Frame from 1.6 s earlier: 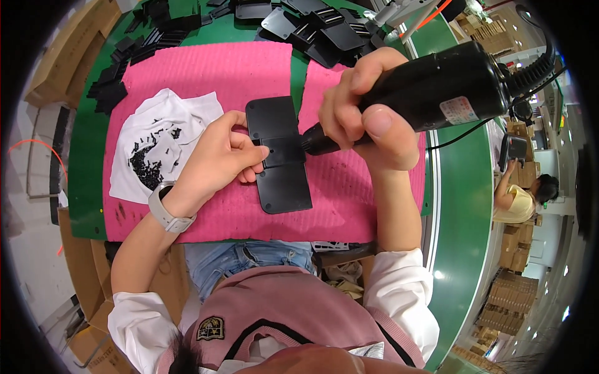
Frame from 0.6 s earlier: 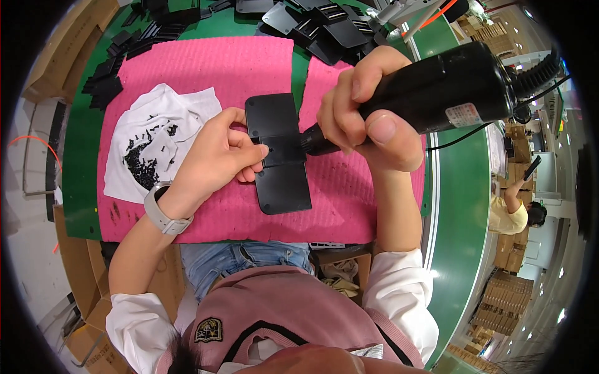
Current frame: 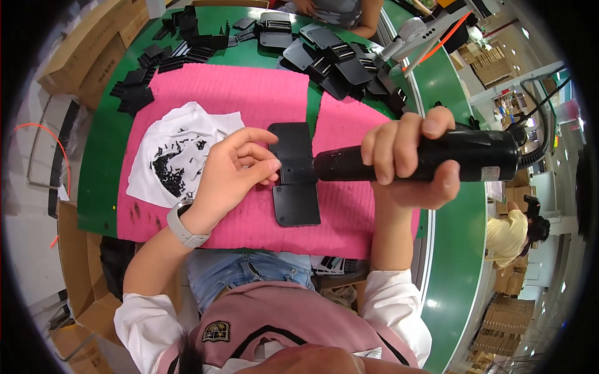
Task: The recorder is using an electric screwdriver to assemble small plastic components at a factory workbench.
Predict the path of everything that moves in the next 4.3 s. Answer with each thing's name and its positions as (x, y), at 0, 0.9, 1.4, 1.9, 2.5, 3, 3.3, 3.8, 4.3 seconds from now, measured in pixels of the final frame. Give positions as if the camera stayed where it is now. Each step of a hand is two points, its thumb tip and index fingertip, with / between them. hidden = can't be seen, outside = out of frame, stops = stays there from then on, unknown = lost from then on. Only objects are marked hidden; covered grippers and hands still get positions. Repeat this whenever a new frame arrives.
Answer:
black electric screwdriver: (416, 157) (394, 137) (374, 121) (368, 143) (411, 168) (418, 169) stops
black hinged plastic plate: (295, 173) (295, 173) (295, 175) (295, 181) (294, 166) (251, 171) (107, 195) (118, 255) hidden
black hinged plastic plate: (339, 53) (339, 53) (339, 53) (339, 53) (339, 53) (339, 53) (339, 53) (343, 55) (122, 130)
left hand: (275, 161)/(271, 139) (278, 152)/(265, 139) (284, 164)/(274, 155) (284, 164)/(274, 155) (278, 191)/(275, 149) (244, 173)/(242, 139) (79, 185)/(84, 170) (98, 259)/(103, 260) (124, 134)/(126, 107)
right hand: (458, 176)/(430, 124) (405, 139)/(375, 101) (309, 145)/(320, 114) (304, 162)/(313, 126) (392, 170)/(418, 138) (249, 204)/(266, 185) (273, 130)/(251, 109) (336, 64)/(353, 44) (153, 158)/(138, 109)

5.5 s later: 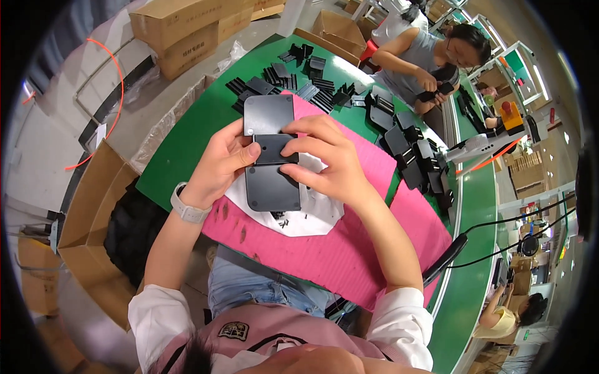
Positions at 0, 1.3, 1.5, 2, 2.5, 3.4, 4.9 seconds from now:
black electric screwdriver: (446, 259) (439, 258) (457, 239) (481, 245) (472, 238) (473, 236) (470, 243)
black hinged plastic plate: (271, 152) (381, 238) (381, 238) (381, 238) (381, 238) (370, 238) (373, 239)
left hand: (263, 144)/(271, 121) (336, 191)/(333, 189) (367, 221)/(363, 225) (378, 233)/(376, 232) (369, 234)/(370, 229) (365, 228)/(359, 217) (306, 189)/(309, 185)
right hand: (291, 167)/(294, 152) (439, 249)/(451, 253) (462, 233)/(455, 214) (508, 255)/(498, 208) (501, 249)/(486, 208) (439, 240)/(433, 213) (482, 259)/(466, 220)

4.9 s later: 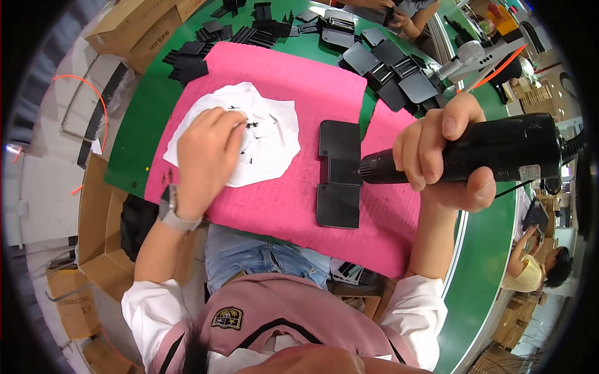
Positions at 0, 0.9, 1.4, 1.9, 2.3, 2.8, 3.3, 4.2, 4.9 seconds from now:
black electric screwdriver: (463, 152) (470, 159) (457, 158) (461, 150) (463, 143) (460, 159) (449, 150) (455, 196) (455, 196)
black hinged plastic plate: (340, 172) (340, 172) (340, 172) (340, 172) (339, 173) (339, 174) (338, 173) (309, 196) (146, 192)
left hand: (244, 131)/(245, 126) (325, 161)/(329, 152) (326, 168)/(326, 153) (336, 184)/(336, 146) (326, 173)/(320, 140) (326, 175)/(321, 143) (325, 174)/(320, 142) (297, 193)/(299, 168) (113, 198)/(131, 167)
right hand: (497, 187)/(454, 119) (531, 189)/(501, 124) (518, 178)/(476, 110) (505, 161)/(466, 114) (463, 144)/(433, 108) (431, 170)/(423, 137) (413, 164)/(409, 138) (337, 210)/(332, 183) (369, 200)/(335, 174)

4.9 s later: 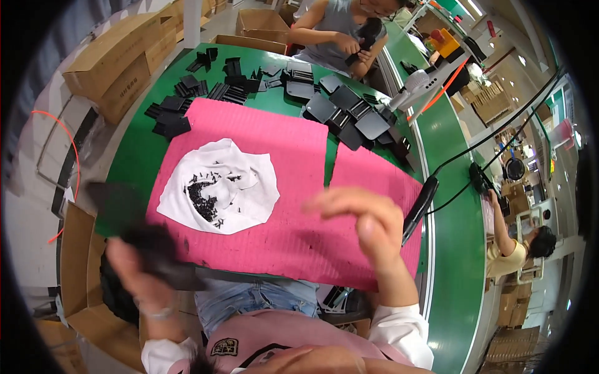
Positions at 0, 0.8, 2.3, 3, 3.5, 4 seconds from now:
black hinged plastic plate: (337, 120) (332, 102) (163, 158) (196, 174) (318, 200) (320, 202)
left hand: (120, 246)/(132, 218) (113, 204)/(113, 195) (143, 151)/(153, 139) (173, 160)/(179, 143) (202, 188)/(200, 182) (202, 167)/(200, 164)
right hand: (350, 224)/(321, 210) (340, 122)/(341, 90) (176, 155)/(176, 133) (203, 163)/(215, 161) (329, 195)/(331, 191) (414, 197)/(428, 190)

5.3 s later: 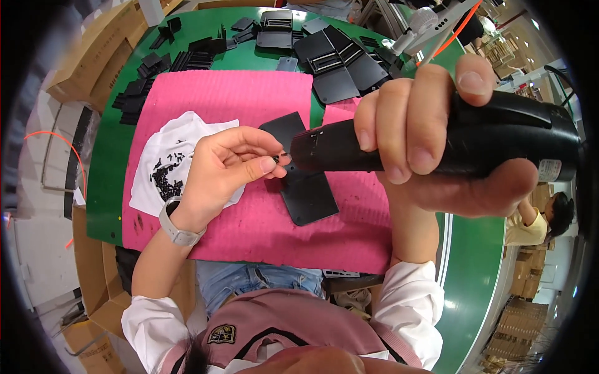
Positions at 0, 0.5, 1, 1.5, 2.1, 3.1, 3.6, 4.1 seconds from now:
black electric screwdriver: (435, 138) (416, 145) (407, 140) (439, 106) (401, 88) (394, 98) (409, 119) (392, 121)
left hand: (271, 162)/(275, 146) (269, 166)/(275, 150) (275, 171)/(276, 144) (271, 164)/(263, 133) (286, 175)/(285, 164) (285, 173)/(284, 167) (281, 174)/(287, 165) (277, 166)/(259, 130)
right hand: (547, 231)/(488, 63) (496, 214)/(431, 92) (483, 167)/(402, 71) (398, 88)/(357, 60) (383, 107)/(353, 84) (347, 129)/(336, 99) (489, 100)/(436, 57) (480, 104)/(413, 62)

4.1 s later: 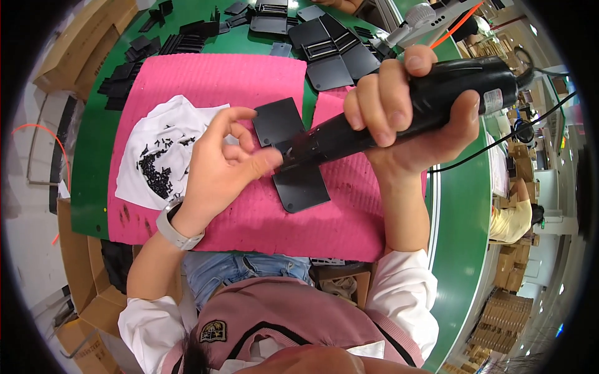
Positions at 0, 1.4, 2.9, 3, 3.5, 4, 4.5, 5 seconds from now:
black electric screwdriver: (402, 110) (419, 122) (428, 156) stops
black hinged plastic plate: (292, 157) (289, 155) (80, 241) (90, 266) hidden hidden hidden hidden
black hinged plastic plate: (318, 51) (318, 51) (318, 51) (315, 46) (333, 50) (181, 95) (190, 93) (200, 104)
small black plastic cover: (280, 50) (280, 50) (280, 50) (280, 50) (280, 50) (280, 50) (285, 49) (234, 48)
left hand: (271, 151)/(253, 114) (284, 155)/(262, 127) (54, 241)/(59, 227) (74, 264)/(79, 258) (74, 177)/(75, 162) (169, 101)/(177, 74) (174, 97)/(179, 74) (185, 109)/(191, 83)
right hand: (483, 101)/(424, 56) (413, 144)/(361, 66) (287, 79)/(291, 54) (317, 60)/(341, 30) (335, 58)/(352, 38) (258, 85)/(260, 76) (281, 53)/(300, 50) (245, 62)/(232, 40)

